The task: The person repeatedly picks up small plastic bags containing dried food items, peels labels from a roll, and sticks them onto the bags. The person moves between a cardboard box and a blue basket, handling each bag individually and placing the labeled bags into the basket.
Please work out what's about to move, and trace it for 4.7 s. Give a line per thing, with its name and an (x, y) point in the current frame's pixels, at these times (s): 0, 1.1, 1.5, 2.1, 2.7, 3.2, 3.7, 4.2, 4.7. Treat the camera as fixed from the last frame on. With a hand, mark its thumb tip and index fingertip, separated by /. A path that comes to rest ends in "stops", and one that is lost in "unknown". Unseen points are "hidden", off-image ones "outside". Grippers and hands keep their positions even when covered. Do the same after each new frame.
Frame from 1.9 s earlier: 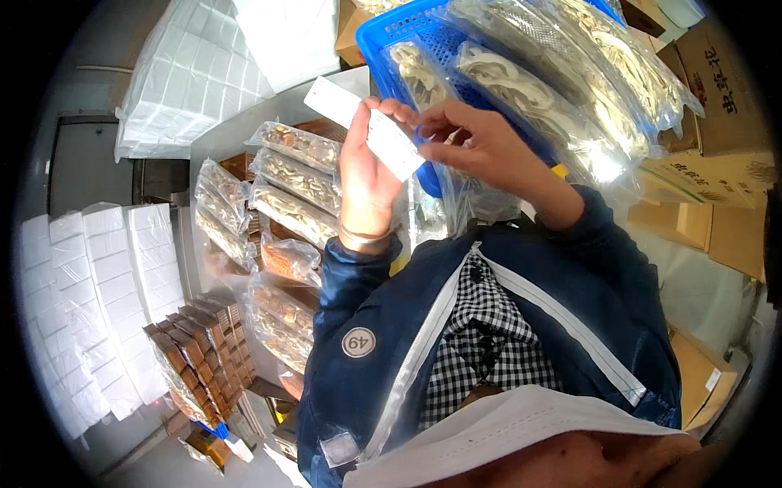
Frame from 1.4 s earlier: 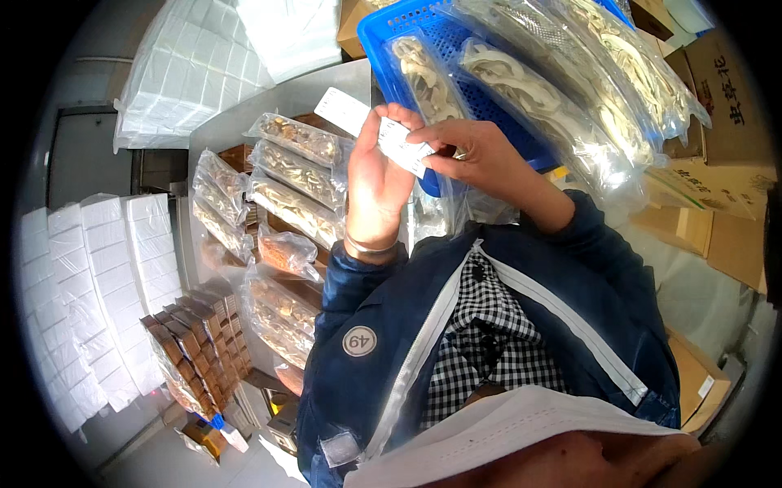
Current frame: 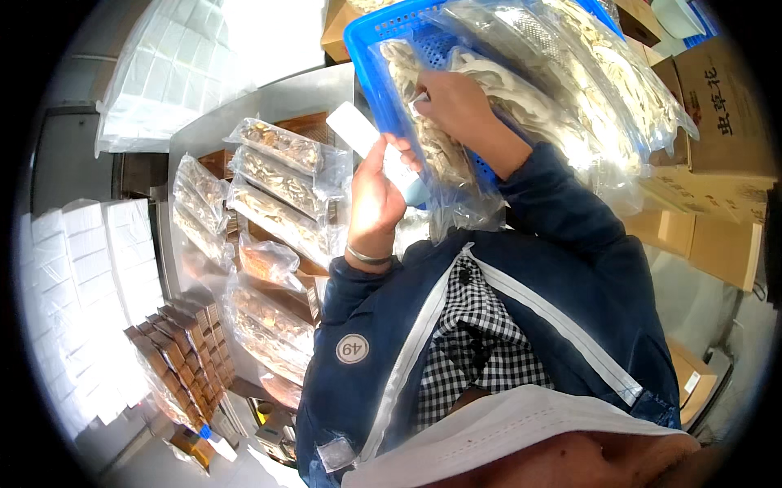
label strip with blue backing: (376, 152) (396, 111) (415, 111) (412, 104) (401, 122) (392, 131) (391, 131) (397, 125) (401, 120)
clear bag of dried mushrooms: (532, 110) (507, 93) (480, 108) stops
clear bag of dried mushrooms: (562, 76) (562, 76) (562, 76) (562, 76) (562, 76) (562, 76) (562, 76) (548, 54) (499, 131)
left hand: (379, 139)/(390, 141) (410, 113)/(429, 116) (423, 114)/(445, 117) (402, 90)/(440, 89) (380, 106)/(409, 105) (383, 112)/(407, 115) (381, 114)/(403, 114) (387, 114)/(410, 116) (387, 100)/(422, 101)
right hand: (417, 105)/(427, 86) (557, 115)/(539, 86) (510, 121)/(509, 94) (458, 143)/(451, 115) (489, 131)/(482, 121) (472, 79)/(476, 73) (487, 91)/(500, 67) (570, 109)/(587, 52) (490, 102)/(497, 58)

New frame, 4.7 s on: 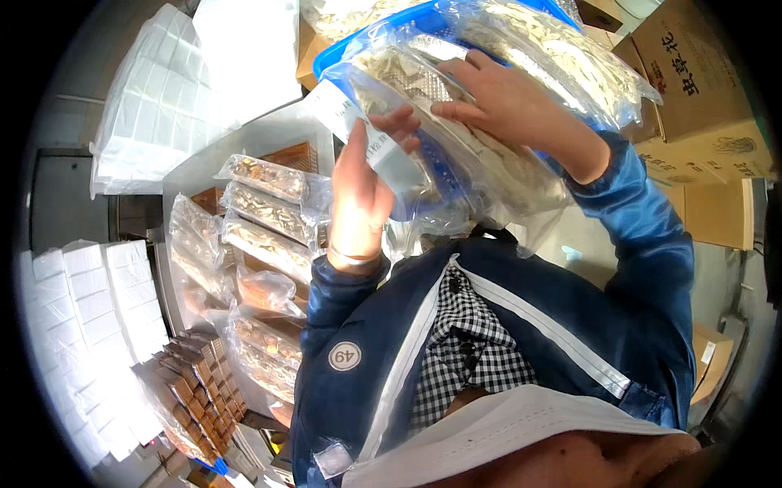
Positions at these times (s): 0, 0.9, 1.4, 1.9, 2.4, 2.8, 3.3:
label strip with blue backing: (368, 138) (385, 124) (381, 139) (381, 143) (307, 131) (321, 132) (403, 126)
clear bag of dried mushrooms: (458, 134) (457, 129) (457, 129) (457, 129) (409, 113) (387, 116) (387, 116)
clear bag of dried mushrooms: hidden hidden hidden hidden (487, 80) (487, 80) (505, 68)
clear bag of dried mushrooms: (556, 55) (556, 55) (556, 55) (556, 55) (556, 55) (561, 42) (544, 80)
left hand: (354, 122)/(384, 118) (361, 119)/(399, 102) (358, 127)/(401, 118) (365, 129)/(408, 122) (290, 118)/(330, 97) (302, 125)/(338, 109) (366, 124)/(425, 97)
right hand: (447, 109)/(448, 68) (427, 153)/(417, 144) (451, 95)/(456, 91) (449, 111)/(451, 53) (379, 40)/(396, 27) (487, 46)/(491, 37) (513, 87)/(510, 54)

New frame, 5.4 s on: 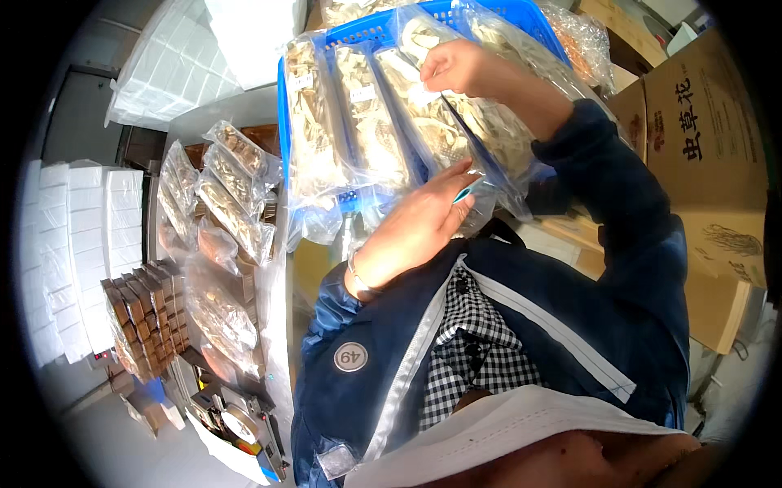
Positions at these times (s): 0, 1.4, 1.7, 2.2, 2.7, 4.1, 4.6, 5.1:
label strip with blue backing: (466, 189) (411, 169) (376, 157) (381, 175) (346, 184) (371, 214) (392, 200) (392, 190)
clear bag of dried mushrooms: (477, 104) (490, 86) (403, 121) (409, 130) stops
clear bag of dried mushrooms: (538, 61) (538, 61) (538, 61) (538, 61) (538, 61) (538, 61) (545, 78) (520, 69)
left hand: (474, 201)/(477, 174) (428, 179)/(438, 152) (396, 164)/(389, 128) (394, 181)/(395, 157) (295, 151)/(351, 123) (342, 183)/(394, 170) (372, 164)/(417, 160) (363, 151)/(416, 147)
right hand: (428, 87)/(427, 81) (501, 56)/(481, 21) (431, 97)/(415, 84) (409, 120)/(410, 86) (378, 160)/(361, 119) (394, 90)/(399, 87) (466, 64)/(474, 38) (506, 84)/(505, 44)

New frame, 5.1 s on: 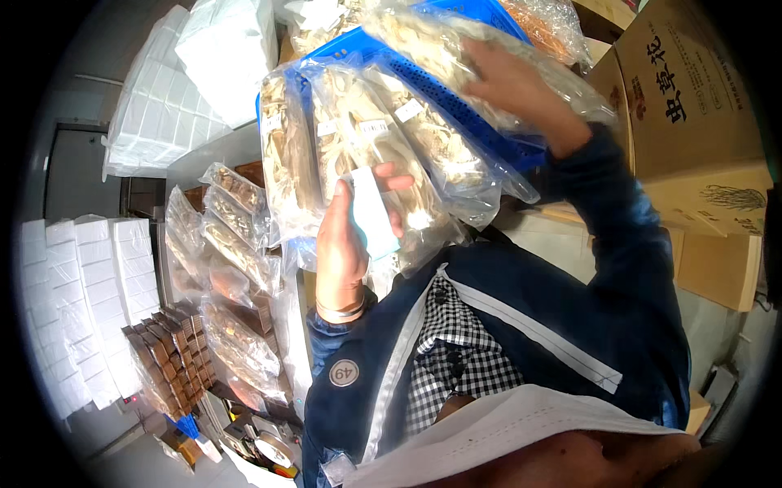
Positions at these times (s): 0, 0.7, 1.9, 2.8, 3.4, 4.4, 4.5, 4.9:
label strip with blue backing: (371, 212) (327, 179) (375, 168) (364, 169) (372, 179) (363, 169) (375, 169) (426, 182)
clear bag of dried mushrooms: (477, 67) (408, 137) (431, 147) stops
clear bag of dried mushrooms: (440, 95) (440, 95) (440, 95) (440, 95) (495, 97) (526, 119) (549, 121) (549, 121)
left hand: (336, 181)/(389, 167) (284, 152)/(334, 130) (322, 125)/(390, 131) (318, 127)/(388, 137) (333, 138)/(400, 152) (325, 125)/(396, 139) (326, 119)/(410, 134) (450, 204)/(441, 139)
right hand: (472, 83)/(465, 44) (421, 119)/(431, 89) (383, 137)/(376, 110) (417, 77)/(415, 78) (452, 62)/(452, 42) (529, 116)/(534, 96) (525, 93)/(518, 69) (455, 179)/(449, 163)

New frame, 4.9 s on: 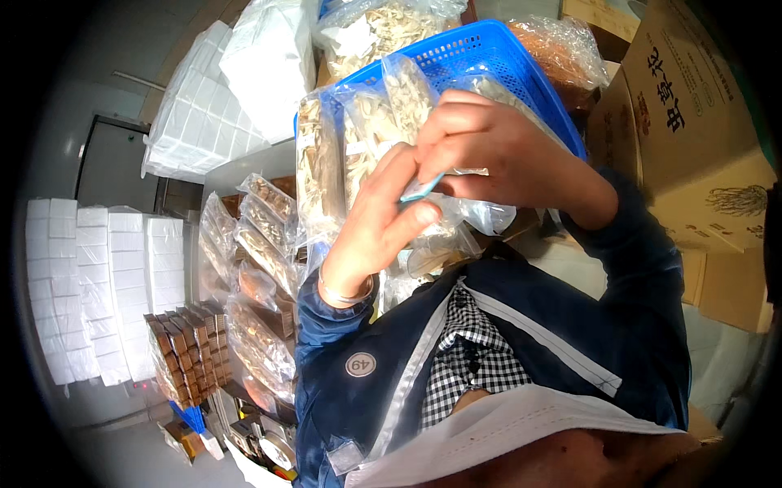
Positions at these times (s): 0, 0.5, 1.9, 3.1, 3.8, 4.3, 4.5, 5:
label strip with blue backing: (424, 187) (416, 196) (375, 201) (373, 227) (383, 378) (340, 388) (310, 383) (253, 217)
torn piece of blue backing paper: hidden hidden hidden hidden (447, 381) (408, 338) (477, 319) hidden
left hand: (441, 204)/(440, 153) (394, 194)/(423, 149) (358, 187)/(380, 152) (363, 234)/(347, 197) (364, 386)/(357, 368) (344, 397)/(322, 387) (323, 384)/(315, 368) (264, 224)/(276, 219)
right hand: (448, 186)/(441, 171) (451, 218)/(441, 195) (514, 106)/(521, 107) (398, 227)/(374, 194) (368, 380)/(389, 373) (399, 333)/(403, 334) (477, 302)/(470, 288) (574, 79)/(573, 77)

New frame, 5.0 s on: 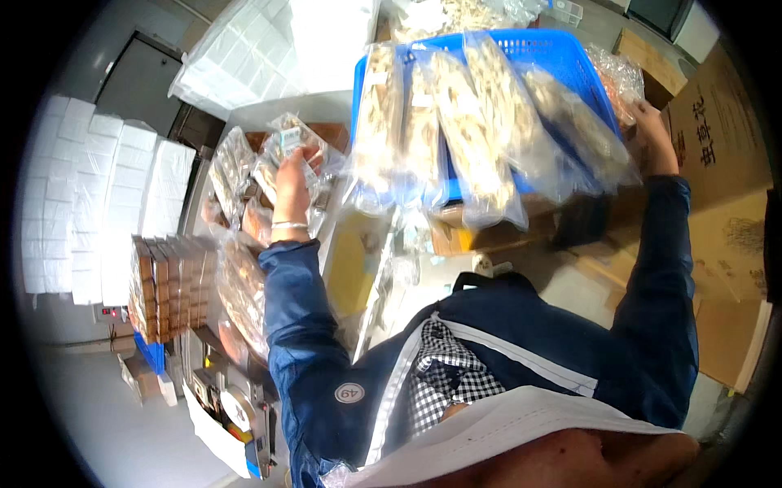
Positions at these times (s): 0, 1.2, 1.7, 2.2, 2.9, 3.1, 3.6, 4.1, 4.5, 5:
label strip with blue backing: (291, 143) (365, 101) (407, 2) (271, 29) (268, 46) (291, 41) (385, 109) (368, 101) (314, 60) hidden
blue plastic basket: (483, 116) (497, 106) (528, 130) (536, 142) (554, 152) (555, 153) (506, 119) (490, 99) (439, 49) (273, 47)
clear bag of dried mushrooms: hidden (434, 122) hidden hidden hidden hidden (438, 141) hidden hidden hidden
clear bag of dried mushrooms: (378, 116) (420, 92) (449, 135) (467, 147) (489, 158) (488, 158) (423, 120) (405, 99) (347, 70) hidden
clear bag of dried mushrooms: (467, 134) (501, 110) (551, 132) (567, 142) (586, 153) (589, 156) (524, 127) (508, 101) (455, 42) hidden
clear bag of dried mushrooms: (516, 112) (532, 119) (509, 137) (529, 153) (552, 161) (545, 159) (470, 117) (455, 95) (412, 51) hidden
clear bag of dried mushrooms: (580, 124) (570, 109) (615, 148) (629, 153) (639, 162) (646, 167) (581, 125) (578, 104) (529, 23) hidden
wrapped stack of white foam boxes: (332, 37) (332, 37) (318, 23) (266, 35) (253, 47) (264, 37) (264, 37) (264, 37) (264, 37) hidden
left hand: (300, 152)/(313, 151) (371, 100)/(377, 107) (393, 7)/(396, 4) (266, 32)/(267, 30) (269, 53)/(267, 52) (294, 50)/(293, 50) (395, 116)/(399, 120) (384, 107)/(387, 104) (323, 67)/(326, 67) (233, 52)/(237, 50)
right hand: (628, 103)/(625, 102) (632, 133)/(632, 141) (664, 204)/(669, 201) (668, 244)/(673, 244) (677, 244)/(682, 242) (706, 234)/(711, 229) (658, 200)/(656, 198) (666, 195)/(660, 187) (666, 150)/(663, 144) outside

